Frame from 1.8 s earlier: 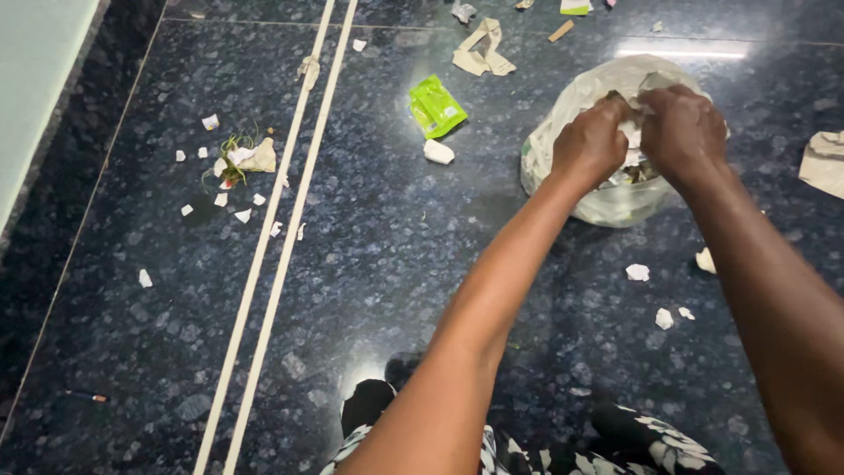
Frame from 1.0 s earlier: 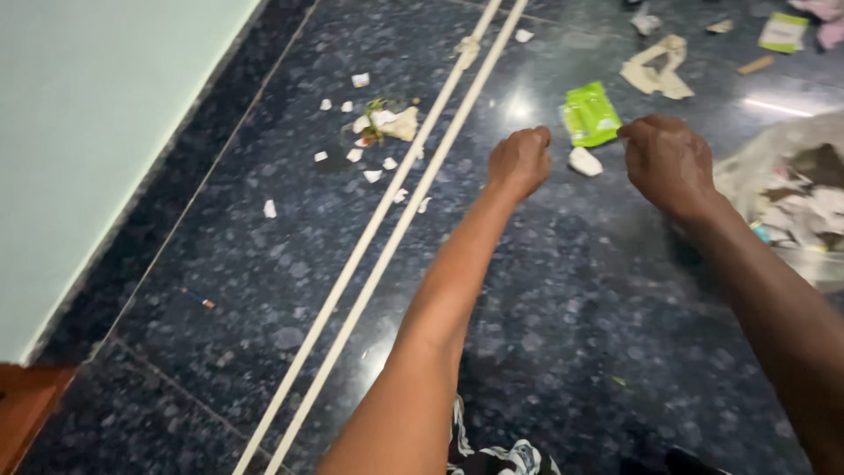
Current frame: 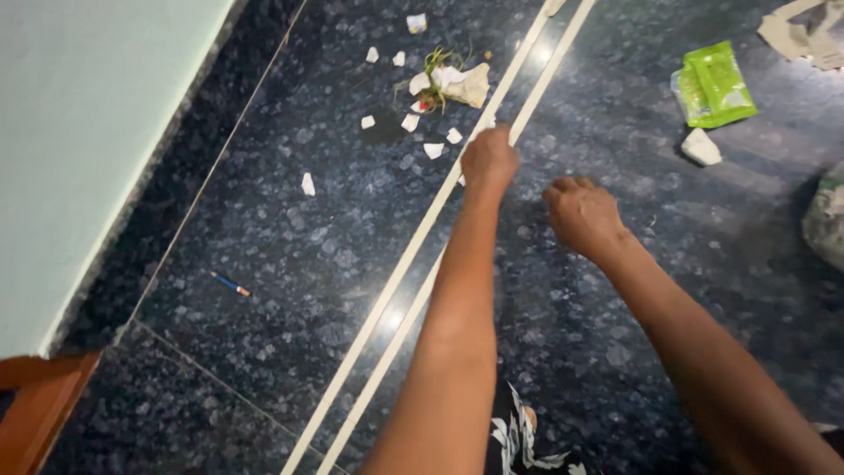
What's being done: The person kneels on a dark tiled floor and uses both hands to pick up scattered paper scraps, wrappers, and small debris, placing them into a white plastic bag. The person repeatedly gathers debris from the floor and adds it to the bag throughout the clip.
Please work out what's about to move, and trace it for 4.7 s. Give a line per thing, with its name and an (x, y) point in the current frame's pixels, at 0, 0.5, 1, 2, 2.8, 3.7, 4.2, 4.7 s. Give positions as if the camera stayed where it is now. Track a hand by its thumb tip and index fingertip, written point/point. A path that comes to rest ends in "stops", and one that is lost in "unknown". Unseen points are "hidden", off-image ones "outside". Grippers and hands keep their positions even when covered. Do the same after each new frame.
crumpled white paper wad: (700, 146) (700, 146) (700, 146) (700, 146) (640, 124) hidden hidden hidden
left hand: (506, 143)/(506, 140) (439, 171)/(438, 142) (460, 171)/(460, 168) outside (631, 154)/(638, 133) outside outside (691, 138)/(684, 122)
right hand: (558, 210)/(552, 199) (472, 194)/(454, 172) (484, 196)/(474, 184) outside (641, 167)/(632, 142) outside outside (738, 126)/(728, 109)

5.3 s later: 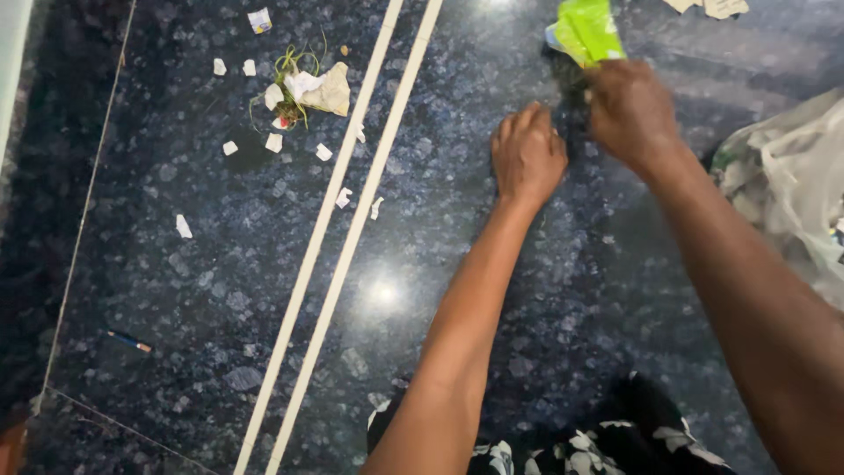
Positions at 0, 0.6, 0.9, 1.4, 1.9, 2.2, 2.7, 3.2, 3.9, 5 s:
green plastic packet: (587, 32) (696, 82) (814, 111) (802, 171) (808, 191) stops
left hand: (553, 134)/(544, 113) (723, 111)/(708, 114) outside/(842, 160) outside/(834, 147) outside (796, 159)/(788, 132) (481, 157)/(476, 147) (397, 204)/(402, 190) (417, 212)/(420, 180) (726, 202)/(738, 160)
right hand: (592, 99)/(590, 77) (824, 81)/(820, 63) outside outside outside outside (607, 133)/(605, 127) (445, 196)/(427, 185) (452, 189)/(437, 183) (812, 121)/(809, 101)

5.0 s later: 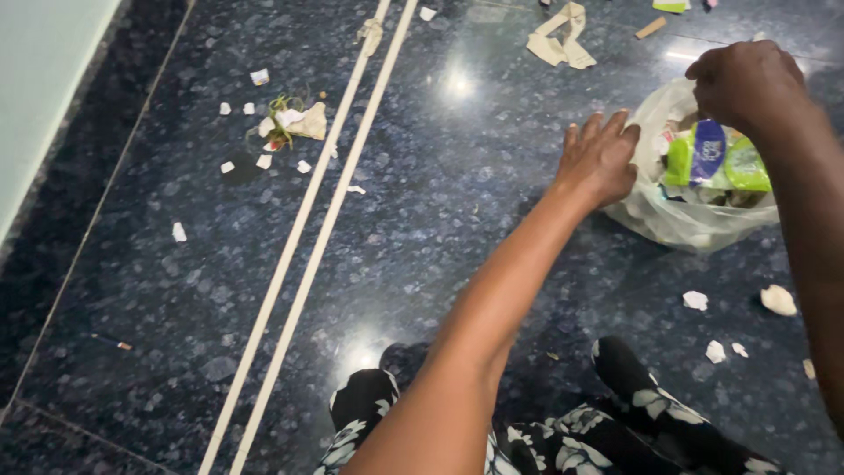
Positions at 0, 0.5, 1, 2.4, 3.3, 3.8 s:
left hand: (630, 170)/(636, 131) (434, 166)/(433, 141) (368, 196)/(364, 168) (658, 178)/(685, 118) (472, 164)/(474, 123) (372, 197)/(361, 161)
right hand: (700, 91)/(696, 75) (486, 128)/(478, 124) (392, 173)/(387, 169) (696, 128)/(711, 115) (529, 125)/(524, 123) (403, 187)/(394, 176)

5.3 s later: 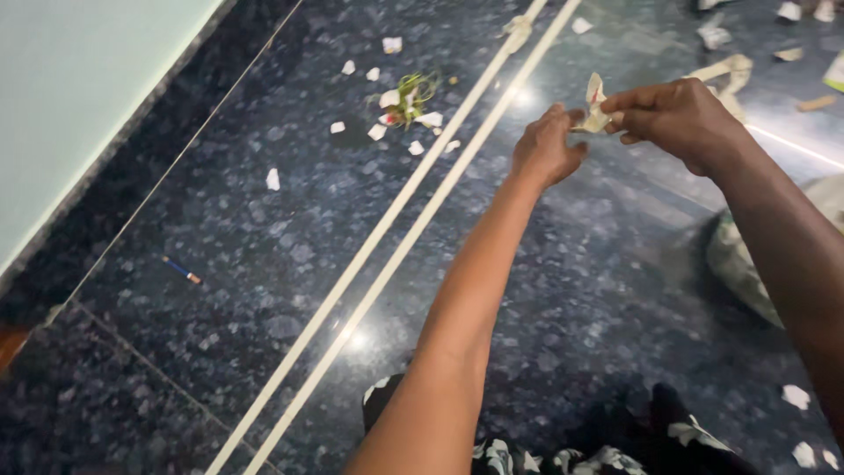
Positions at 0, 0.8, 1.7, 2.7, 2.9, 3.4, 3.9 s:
crumpled beige paper: (593, 108) outside hidden hidden hidden hidden hidden
tangle of green stems: (411, 98) (411, 98) (411, 98) (411, 98) (411, 98) (411, 98) (432, 65)
left hand: (585, 146)/(578, 114) (840, 209)/(840, 187) (785, 221)/(779, 205) (614, 149)/(619, 144) (510, 136)/(511, 136) (457, 165)/(450, 124) (460, 160)/(456, 136)
right hand: (621, 119)/(612, 107) outside (796, 206)/(809, 205) (691, 129)/(694, 122) (580, 145)/(575, 137) (472, 140)/(460, 103) (475, 123)/(462, 96)

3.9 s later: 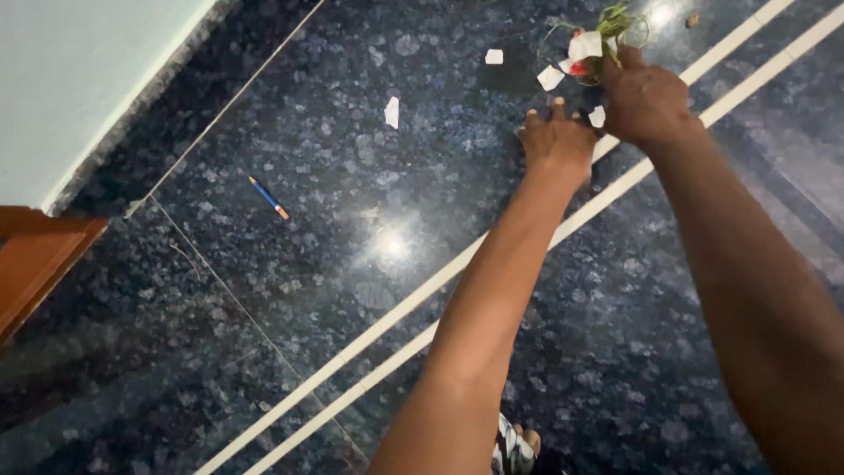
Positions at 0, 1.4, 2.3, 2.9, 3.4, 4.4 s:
tangle of green stems: (615, 32) outside outside outside hidden hidden
small red wrapper: (575, 67) (575, 67) (575, 67) (575, 67) (575, 67) (665, 100)
left hand: (580, 156)/(580, 121) outside outside outside outside (643, 145)/(659, 105)
right hand: (612, 106)/(601, 64) outside outside outside outside (662, 158)/(662, 124)

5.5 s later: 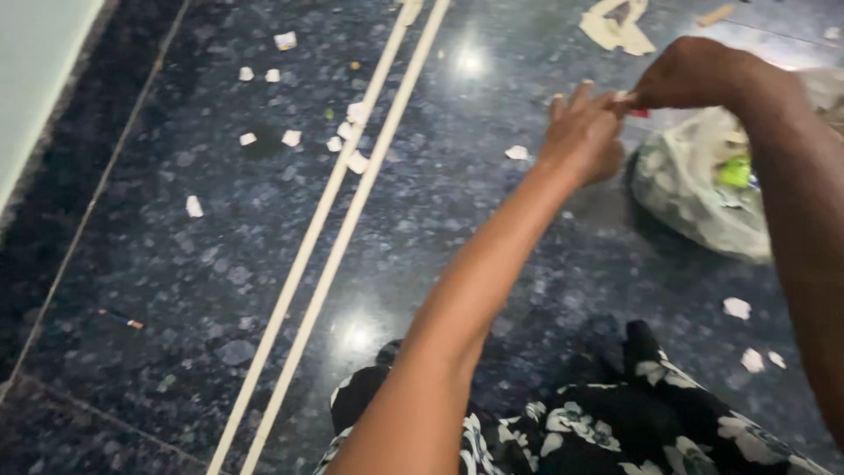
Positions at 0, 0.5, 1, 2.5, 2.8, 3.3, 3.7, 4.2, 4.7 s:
small red wrapper: (637, 111) (788, 155) (788, 155) (788, 155) (788, 155) (788, 155) hidden hidden hidden
left hand: (612, 141)/(632, 95) (736, 180)/(770, 145) (689, 162)/(711, 120) (570, 159)/(581, 107) (712, 175)/(742, 111) (719, 183)/(747, 134) (670, 168)/(677, 101) (458, 169)/(451, 118) (412, 172)/(397, 134)
right hand: (630, 103)/(652, 98) (792, 119)/(793, 103) (712, 109)/(702, 96) (596, 111)/(591, 115) (760, 101)/(766, 105) (790, 108)/(783, 99) (686, 106)/(670, 90) (504, 153)/(482, 130) (437, 161)/(421, 132)

